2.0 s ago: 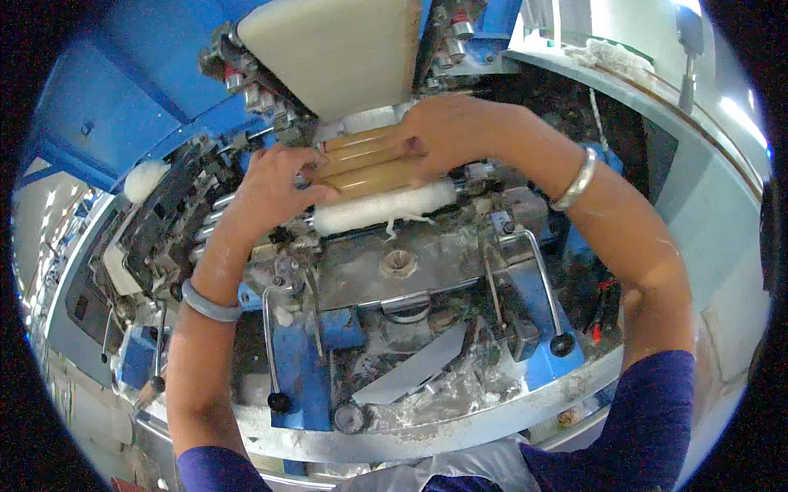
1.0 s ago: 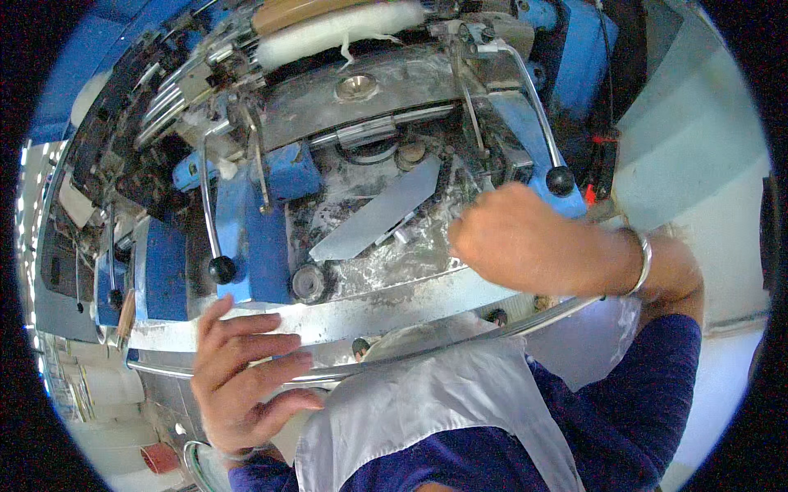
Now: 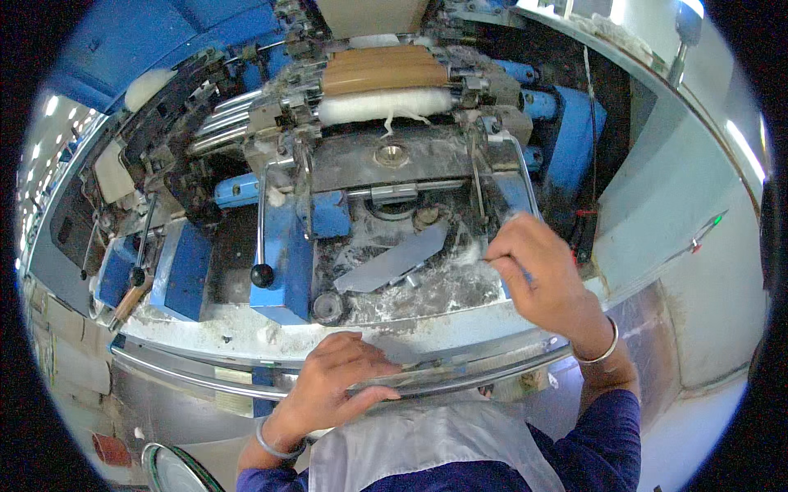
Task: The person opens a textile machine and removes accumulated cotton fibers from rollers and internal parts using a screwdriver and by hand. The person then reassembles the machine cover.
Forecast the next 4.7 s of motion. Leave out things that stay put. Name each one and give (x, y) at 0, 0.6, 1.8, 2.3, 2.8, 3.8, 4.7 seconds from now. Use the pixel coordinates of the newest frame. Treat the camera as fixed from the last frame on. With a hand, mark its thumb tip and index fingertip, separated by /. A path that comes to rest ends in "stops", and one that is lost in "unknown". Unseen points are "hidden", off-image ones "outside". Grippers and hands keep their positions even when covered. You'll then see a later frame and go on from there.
small screwdriver: (486, 260) (373, 242) (412, 146) hidden hidden (412, 132) (406, 200)
left hand: (395, 398)/(392, 372) (366, 293)/(317, 218) (422, 311)/(399, 288) (427, 151)/(458, 79) (463, 148)/(488, 116) (322, 119)/(325, 113) (341, 117)/(353, 104)
right hand: (501, 257)/(505, 252) (384, 254)/(374, 241) (432, 146)/(427, 140) (383, 127)/(355, 115) (410, 136)/(387, 127) (441, 135)/(419, 128) (438, 225)/(437, 213)

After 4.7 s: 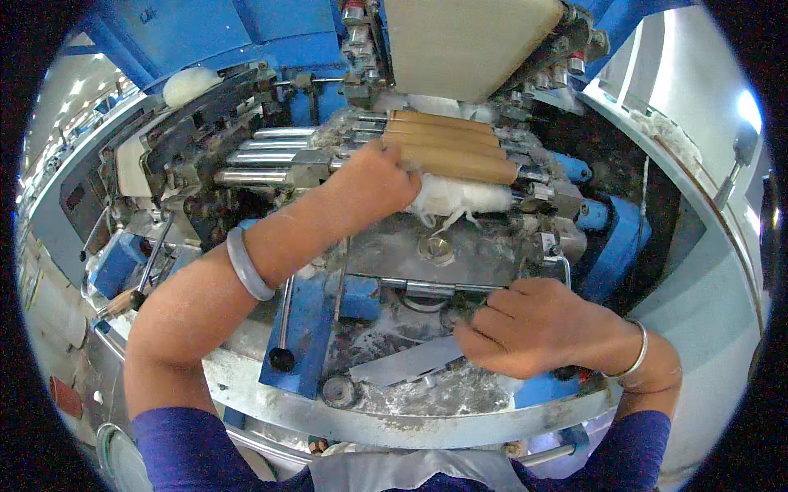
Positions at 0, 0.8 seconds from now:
small screwdriver: (456, 327) (454, 307)
left hand: (392, 191)/(407, 180) (386, 188)/(385, 184)
right hand: (483, 361)/(485, 349) (472, 339)/(491, 331)

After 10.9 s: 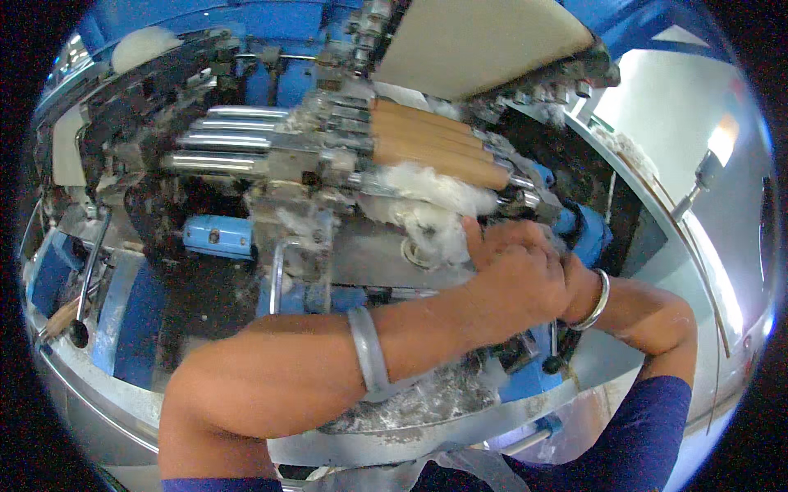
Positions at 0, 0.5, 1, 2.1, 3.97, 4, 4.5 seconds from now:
small screwdriver: hidden hidden (491, 224) (481, 232) (539, 243) (527, 246) (529, 233)
left hand: (551, 284)/(562, 256) (585, 347)/(609, 316) (570, 390)/(589, 376) (550, 454)/(559, 443) (554, 449)/(553, 439) (554, 452)/(553, 441) (563, 439)/(563, 427)

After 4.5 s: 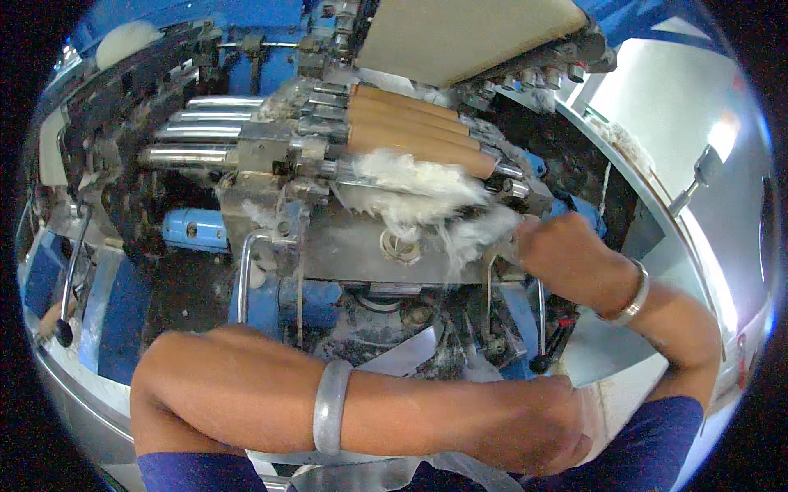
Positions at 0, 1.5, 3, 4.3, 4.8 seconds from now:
white cotton fiber wad: (414, 189) (414, 189) (414, 189) (414, 189) (521, 244)
small screwdriver: (517, 225) (478, 208) (548, 227) (566, 221) (553, 258)
left hand: (549, 444)/(549, 432) (556, 446)/(556, 432) (547, 442)/(550, 429) (552, 455)/(552, 438) (536, 282)/(536, 221)
right hand: (540, 244)/(534, 230) (506, 232)/(495, 210) (572, 252)/(556, 227) (571, 246)/(560, 228) (594, 288)/(572, 255)

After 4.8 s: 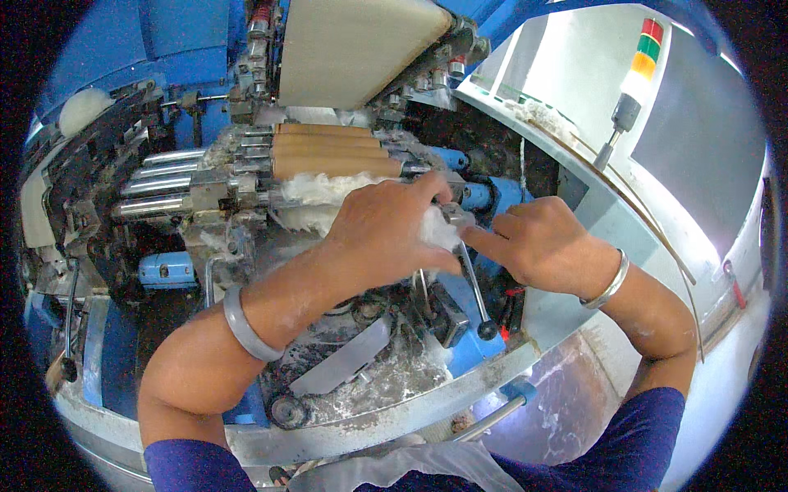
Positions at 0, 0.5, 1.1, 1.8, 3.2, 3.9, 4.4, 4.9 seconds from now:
white cotton fiber wad: (433, 226) (388, 197) (389, 186) (370, 191) (391, 171) (386, 188) (360, 245) (340, 201)
small screwdriver: (461, 230) (441, 203) (446, 178) (418, 193) (402, 199) (421, 201) (394, 354) hidden
left hand: (447, 253)/(433, 202) (364, 158)/(362, 148) (376, 185)/(377, 164) (390, 177)/(377, 174) (401, 143)/(366, 155) (395, 147)/(366, 145) (352, 259)/(349, 234) (361, 192)/(385, 174)
right hand: (509, 247)/(476, 223) (481, 209)/(453, 201) (481, 195)/(459, 181) (462, 198)/(435, 193) (424, 210)/(418, 199) (459, 225)/(429, 202) (411, 382)/(405, 362) (455, 403)/(453, 388)

